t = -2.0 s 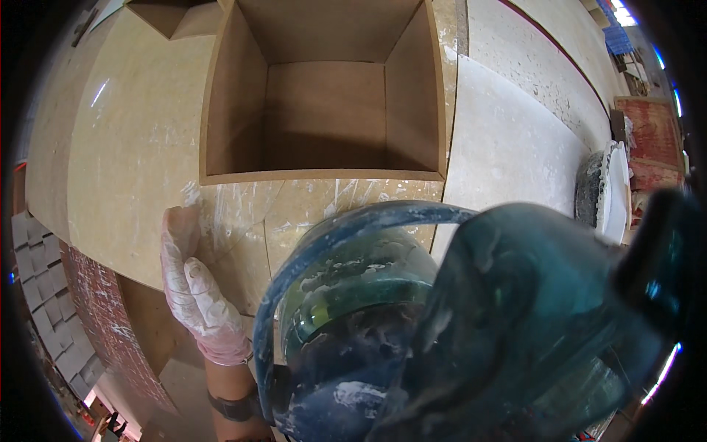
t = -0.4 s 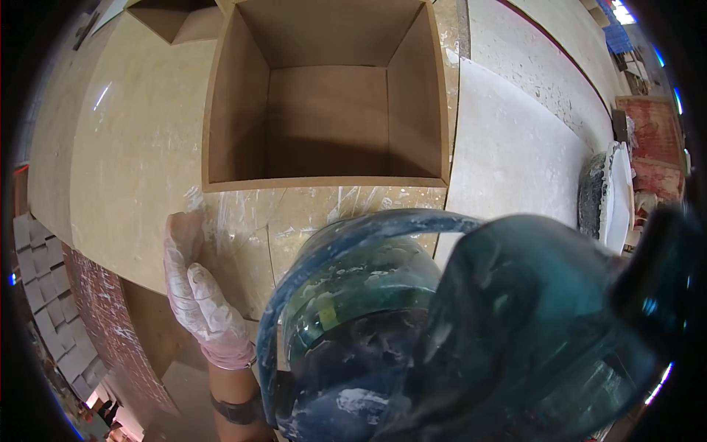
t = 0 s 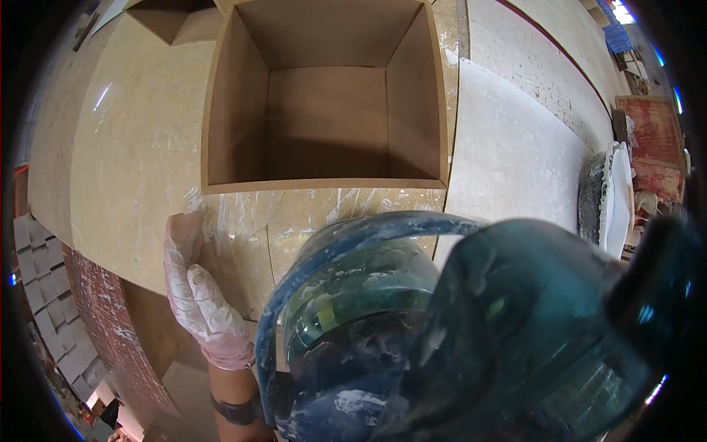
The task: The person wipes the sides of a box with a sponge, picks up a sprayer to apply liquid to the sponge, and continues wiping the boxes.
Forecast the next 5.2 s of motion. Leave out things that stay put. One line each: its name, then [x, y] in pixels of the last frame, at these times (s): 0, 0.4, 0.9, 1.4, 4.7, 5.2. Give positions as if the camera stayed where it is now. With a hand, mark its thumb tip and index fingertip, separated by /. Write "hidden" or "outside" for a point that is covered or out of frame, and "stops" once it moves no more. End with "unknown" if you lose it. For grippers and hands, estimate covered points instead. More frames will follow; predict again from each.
right hand: [452, 263]/[456, 212] [455, 259]/[458, 207] [455, 266]/[459, 213] [462, 262]/[465, 206] [420, 351]/[426, 302] [402, 348]/[393, 305]

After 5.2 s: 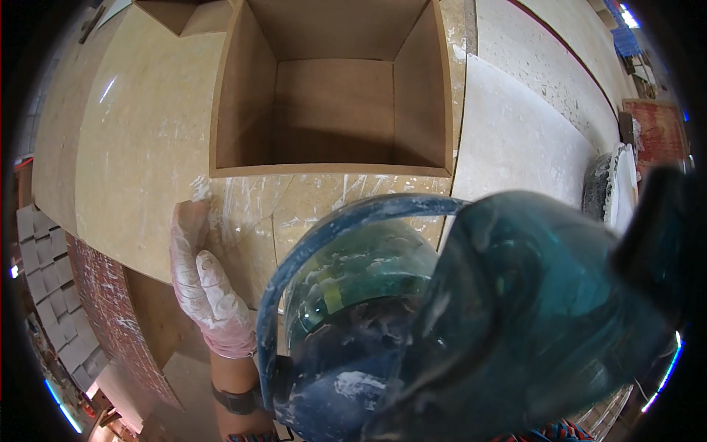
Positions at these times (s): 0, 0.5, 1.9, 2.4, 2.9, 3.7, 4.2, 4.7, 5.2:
teal water bottle with flip lid and handle: [370, 325] [370, 325] [370, 325] [370, 325] [370, 325] [349, 272] [336, 282] [344, 274] [351, 238]
right hand: [404, 341]/[397, 298] [417, 356]/[427, 311] [603, 365]/[585, 219] unknown

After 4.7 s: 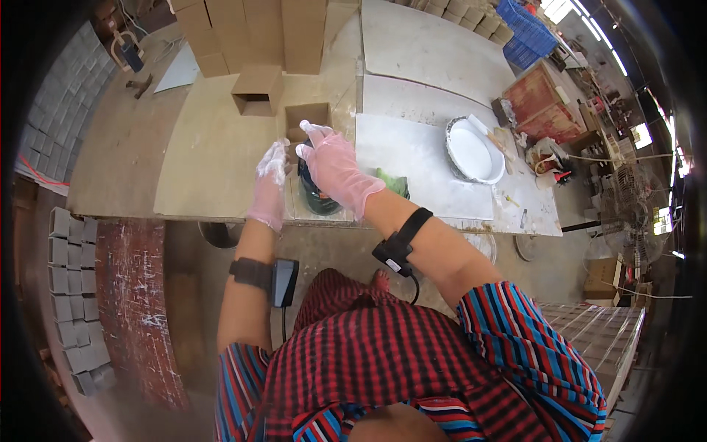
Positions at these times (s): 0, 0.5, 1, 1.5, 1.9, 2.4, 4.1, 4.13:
teal water bottle with flip lid and handle: [317, 190] [321, 177] [381, 142] [501, 114] [549, 84] [584, 80] [576, 91] [576, 91]
small flat cream pad: hidden [562, 94] [562, 94] [562, 94] [561, 92] [589, 110] [599, 79] [599, 79]
left hand: [280, 148]/[285, 141] [309, 143]/[312, 137] [388, 99]/[384, 93] [520, 53]/[517, 52] [567, 42]/[562, 41] [599, 54]/[594, 51] [550, 39]/[538, 38] [544, 39]/[533, 39]
right hand: [301, 150]/[307, 127] [437, 192]/[437, 182] [497, 209]/[491, 202] [559, 148]/[559, 142] [563, 101]/[565, 95] [589, 117]/[589, 116] [609, 81]/[606, 82] [613, 84]/[609, 83]

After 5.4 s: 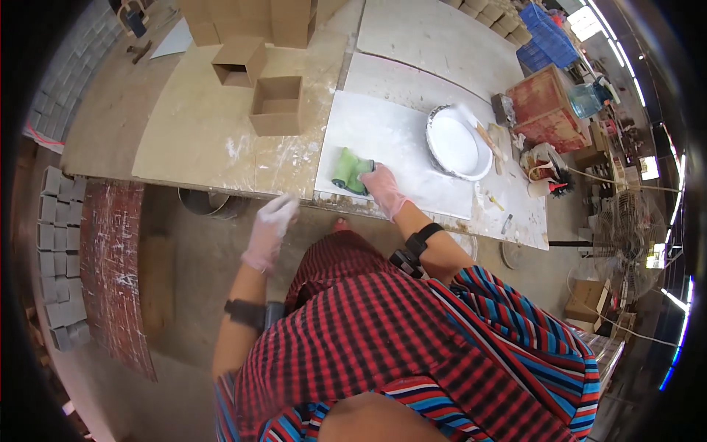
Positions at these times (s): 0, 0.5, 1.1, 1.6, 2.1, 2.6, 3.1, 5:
open-top brown fiberboard box: [277, 105] [277, 105] [277, 105] [302, 91] [329, 95] [338, 114] [339, 112] [346, 111]
green cloth sponge: [352, 171] [355, 162] [374, 129] [386, 136] [389, 118] [351, 102] [337, 128] [282, 101]
left hand: [289, 203]/[296, 201] [349, 171]/[348, 165] [305, 118]/[305, 99] [279, 91]/[281, 81] [327, 118]/[330, 114] [336, 147]/[330, 142] [330, 140]/[335, 129] [314, 128]/[322, 112]
right hand: [362, 176]/[366, 173] [358, 166]/[363, 165] [370, 147]/[382, 132] [377, 141]/[388, 141] [384, 132]/[402, 130] [346, 127]/[352, 114] [341, 149]/[349, 134] [305, 109]/[306, 99]

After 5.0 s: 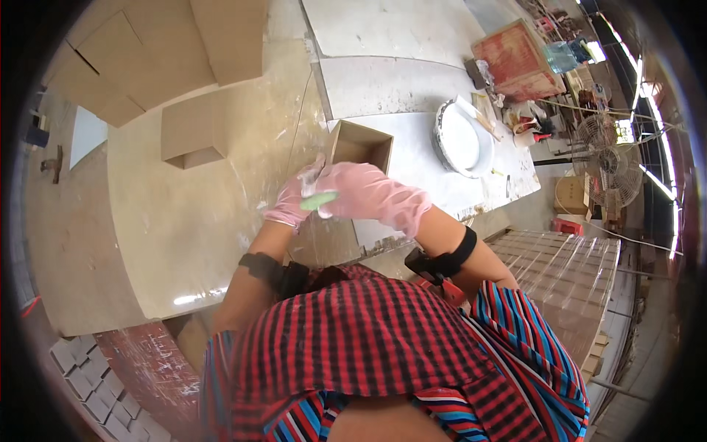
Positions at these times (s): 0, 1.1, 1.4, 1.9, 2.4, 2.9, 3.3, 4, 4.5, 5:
open-top brown fiberboard box: [358, 152] [357, 163] [352, 161] [367, 159] [378, 152] [373, 156] stops
green cloth sponge: [318, 201] [370, 119] [406, 151] [453, 149] [462, 157] [474, 142] [456, 146] [483, 145] [392, 149] [369, 127]
left hand: [335, 189]/[329, 161] [340, 153]/[326, 132] [337, 152]/[325, 132] [383, 156]/[374, 140] [379, 159]/[377, 151] [368, 158]/[370, 154] [324, 147]/[337, 147] [350, 189]/[349, 167] [367, 190]/[365, 182] [370, 189]/[367, 183]
right hand: [329, 182]/[319, 164] [385, 132]/[374, 118] [411, 157]/[402, 144] [470, 145]/[447, 133] [477, 153]/[456, 142] [472, 148]/[476, 138] [458, 152]/[461, 146] [494, 139]/[478, 138] [400, 153]/[400, 141] [370, 144]/[368, 127]

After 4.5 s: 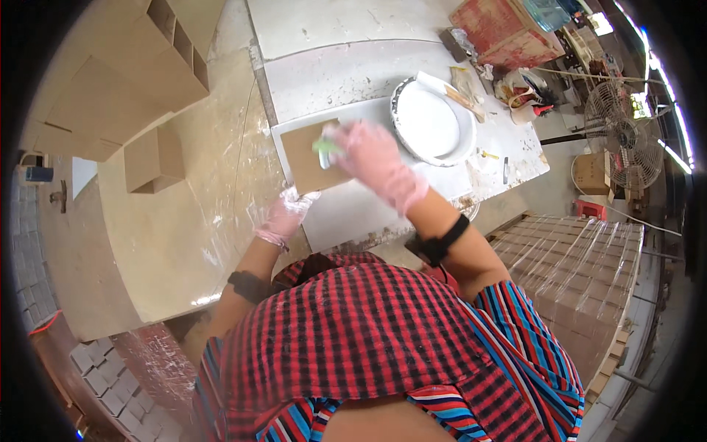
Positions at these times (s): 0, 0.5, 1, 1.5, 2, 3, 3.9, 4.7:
green cloth sponge: [326, 148] [296, 129] [285, 177] [332, 184] [333, 127] [296, 194] [322, 197] [348, 88]
left hand: [315, 193]/[316, 185] [320, 192]/[320, 186] [320, 193]/[318, 186] [315, 191]/[312, 185] [318, 194]/[319, 182] [316, 193]/[315, 184] [316, 198]/[312, 189] [287, 178]/[301, 169]
right hand: [334, 151]/[334, 137] [300, 147]/[295, 129] [303, 182]/[291, 175] [345, 194]/[332, 185] [344, 145]/[330, 132] [306, 190]/[298, 180] [327, 193]/[315, 183] [350, 94]/[354, 81]

